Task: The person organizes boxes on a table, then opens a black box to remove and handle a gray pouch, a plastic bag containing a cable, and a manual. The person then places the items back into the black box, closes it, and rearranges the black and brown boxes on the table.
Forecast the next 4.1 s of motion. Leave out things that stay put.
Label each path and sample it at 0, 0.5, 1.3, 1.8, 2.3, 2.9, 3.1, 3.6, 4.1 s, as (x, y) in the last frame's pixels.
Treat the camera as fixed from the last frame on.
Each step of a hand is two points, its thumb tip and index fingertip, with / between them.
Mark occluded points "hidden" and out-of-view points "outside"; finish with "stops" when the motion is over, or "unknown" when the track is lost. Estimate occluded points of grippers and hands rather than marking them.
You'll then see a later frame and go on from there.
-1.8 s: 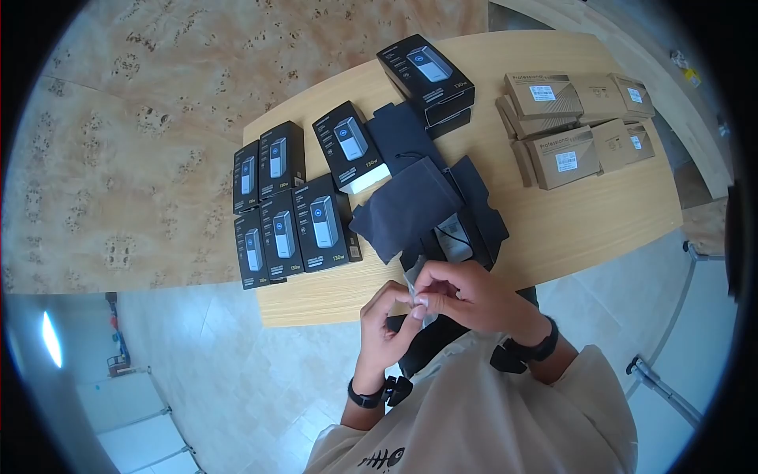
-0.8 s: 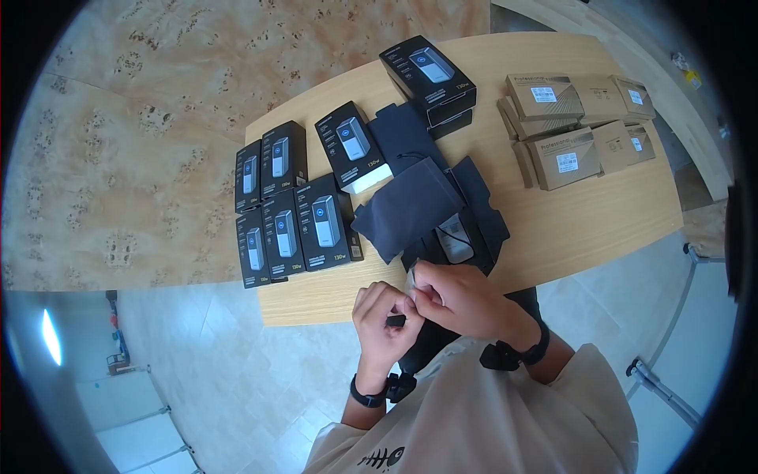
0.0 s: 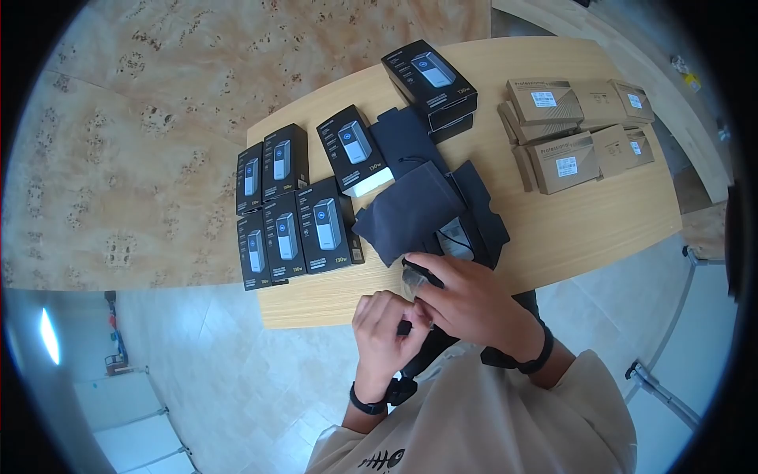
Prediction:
clear plastic bag: (413, 281) (420, 294) (429, 317) (421, 293) (405, 293) (404, 295) (407, 300) (428, 325) (431, 321)
coiled black cable: hidden hidden (423, 324) (430, 293) (464, 265) (459, 275) (458, 277) (451, 296) (444, 297)
left hand: (416, 308)/(409, 315) (435, 311)/(430, 318) (394, 320)/(419, 293) (399, 301)/(400, 287) (382, 302)/(382, 296) (384, 310)/(383, 281) (375, 315)/(386, 283) (400, 318)/(421, 307) (434, 315)/(433, 298)
right hand: (425, 305)/(431, 297) (437, 312)/(441, 303) (443, 321)/(436, 309) (459, 282)/(457, 274) (483, 241)/(481, 240) (479, 251)/(478, 248) (475, 253)/(474, 251) (467, 274)/(469, 269) (455, 280)/(459, 271)

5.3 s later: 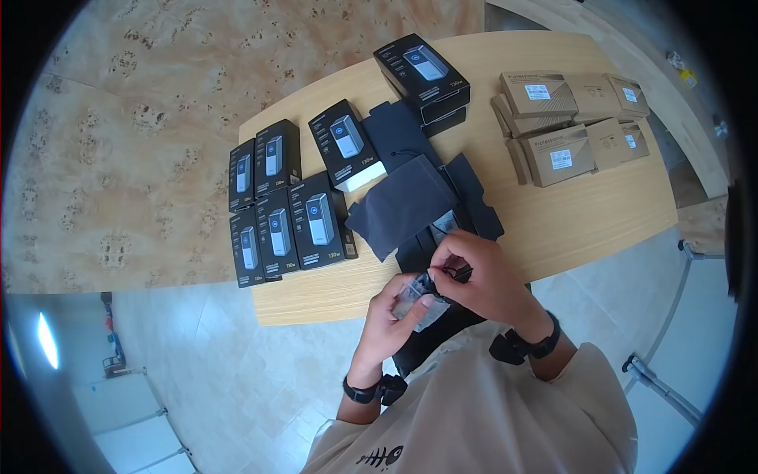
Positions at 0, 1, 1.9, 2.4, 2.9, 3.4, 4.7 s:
clear plastic bag: (420, 305) (420, 301) (420, 302) (421, 303) (412, 292) stops
coiled black cable: (436, 281) (432, 282) (432, 283) (428, 284) (413, 286) (419, 290) (418, 291)
left hand: (427, 300)/(426, 282) (423, 294)/(419, 276) (428, 296)/(421, 274) (425, 294)/(420, 273) (412, 295)/(401, 274) (421, 302)/(405, 283) (422, 304)/(406, 287)
right hand: (433, 275)/(441, 268) (430, 272)/(434, 265) (426, 279)/(430, 272) (428, 275)/(431, 267) (438, 295)/(438, 276) (440, 283)/(448, 271) (438, 274)/(445, 269)

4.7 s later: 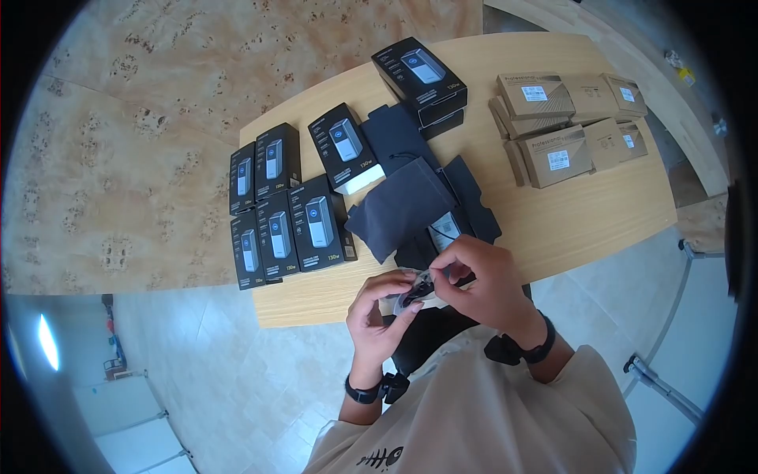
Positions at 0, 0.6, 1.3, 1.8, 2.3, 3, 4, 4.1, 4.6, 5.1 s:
clear plastic bag: (413, 292) (409, 291) (409, 297) (414, 288) (417, 287) (410, 293) (415, 296) (418, 289) (436, 287) (522, 202)
coiled black cable: (416, 292) (408, 292) (413, 303) (417, 298) (420, 294) (413, 298) hidden hidden (435, 286) (526, 201)
gray drawstring pouch: (400, 209) (400, 209) (400, 209) (400, 209) (400, 209) (400, 209) (400, 209) (400, 209) (400, 209) (406, 188)
left hand: (420, 305)/(404, 288) (414, 301)/(398, 281) (395, 291)/(390, 288) (388, 286)/(385, 283) (393, 285)/(389, 285) (407, 295)/(400, 290) (415, 300)/(408, 293) (409, 296)/(401, 289) (417, 296)/(411, 293) (448, 187)/(425, 201)
right hand: (435, 275)/(442, 269) (432, 280)/(438, 270) (430, 285)/(431, 274) (425, 280)/(427, 271) (429, 275)/(433, 269) (424, 293)/(429, 280) (425, 296)/(428, 286) (430, 291)/(435, 282) (454, 281)/(460, 274) (543, 210)/(551, 210)

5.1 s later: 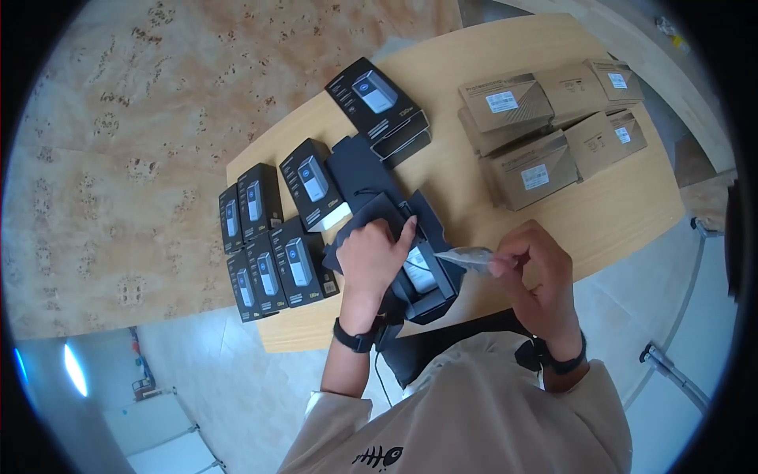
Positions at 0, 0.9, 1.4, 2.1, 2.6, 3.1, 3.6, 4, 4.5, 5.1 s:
clear plastic bag: (467, 257) (400, 265) (359, 304) hidden hidden hidden hidden hidden hidden hidden
coiled black cable: (471, 256) (400, 272) (360, 313) hidden hidden hidden hidden hidden hidden hidden
gray drawstring pouch: (370, 228) (356, 268) (352, 304) (355, 331) (349, 375) (357, 384) (483, 287) (493, 246) (486, 241) (490, 212)
white manual packet: (418, 269) (418, 269) (418, 269) (418, 269) (418, 269) (418, 269) (418, 269) (414, 256) (413, 256) (401, 263)
left hand: (408, 226)/(388, 241) (372, 297)/(365, 307) (359, 326)/(352, 337) (340, 349)/(337, 358) (314, 389)/(318, 390) (314, 384)/(328, 388) (404, 287)/(394, 261) (417, 271)/(397, 234) (415, 268)/(397, 233) (407, 269)/(391, 255)
right hand: (491, 264)/(502, 263) (428, 267)/(422, 269) (378, 315)/(381, 311) (356, 362)/(359, 348) (381, 353)/(358, 332) (373, 387)/(375, 371) (517, 299)/(526, 288) (521, 249)/(530, 243) (515, 243)/(525, 233) (549, 227)/(552, 202)

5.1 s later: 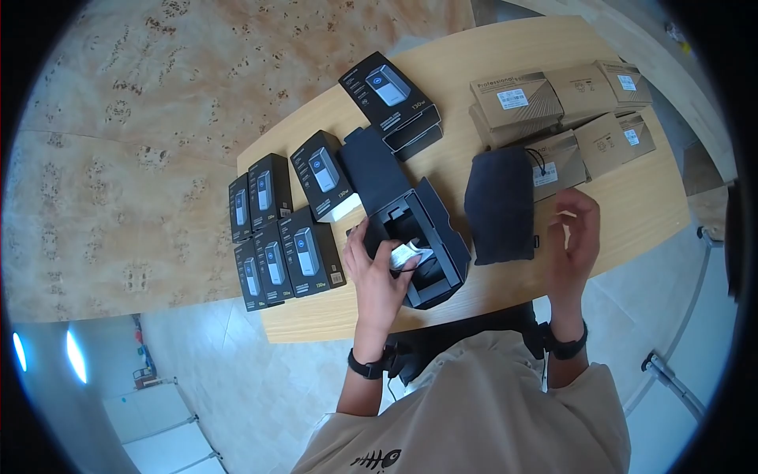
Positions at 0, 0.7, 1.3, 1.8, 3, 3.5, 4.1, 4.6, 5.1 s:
thin black cord loop: (412, 265) (403, 278) (403, 232) (414, 228) (409, 240) stops
left hand: (415, 261)/(400, 246) (395, 265)/(386, 260) (396, 248)/(382, 229) (374, 250)/(366, 234) (373, 256)/(374, 252) (375, 234)/(361, 220) (392, 251)/(387, 246) (377, 257)/(368, 242) (374, 226)/(368, 223)
right hand: (556, 222)/(560, 197) (452, 283)/(448, 279) (461, 285)/(454, 282) (455, 286)/(451, 284) (463, 283)/(456, 282) (462, 287)/(456, 285) (467, 285)/(460, 283) (471, 273)/(464, 272) (480, 274)/(474, 273)

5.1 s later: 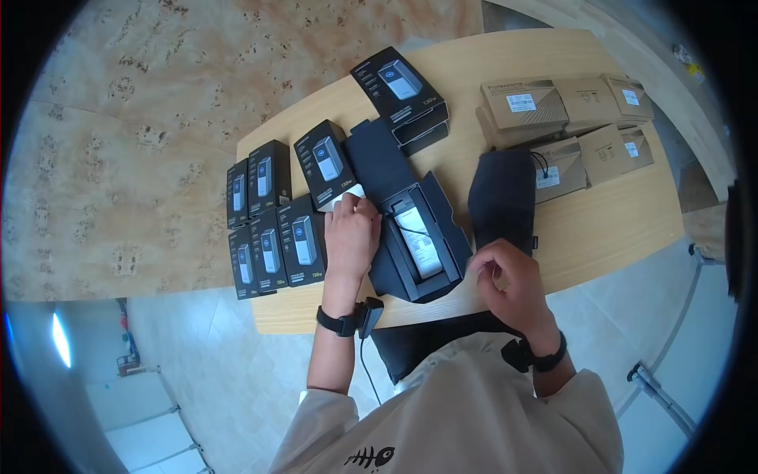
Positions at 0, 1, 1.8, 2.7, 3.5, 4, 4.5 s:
gray drawstring pouch: (502, 201) (502, 201) (507, 211) (405, 238) (376, 269) (377, 265) (389, 254)
thin black cord loop: (410, 230) (412, 249) (412, 249) hidden hidden hidden hidden
left hand: (376, 218)/(370, 214) (369, 275)/(363, 262) (378, 298)/(367, 283) (406, 299)/(396, 271) (352, 284)/(372, 264) (331, 282)/(381, 257) (358, 302)/(376, 252)
right hand: (483, 268)/(478, 266) (538, 230)/(542, 219) (520, 236)/(535, 240) (437, 258)/(435, 220) (386, 317)/(369, 282) (411, 288)/(412, 236) (404, 276)/(404, 223)

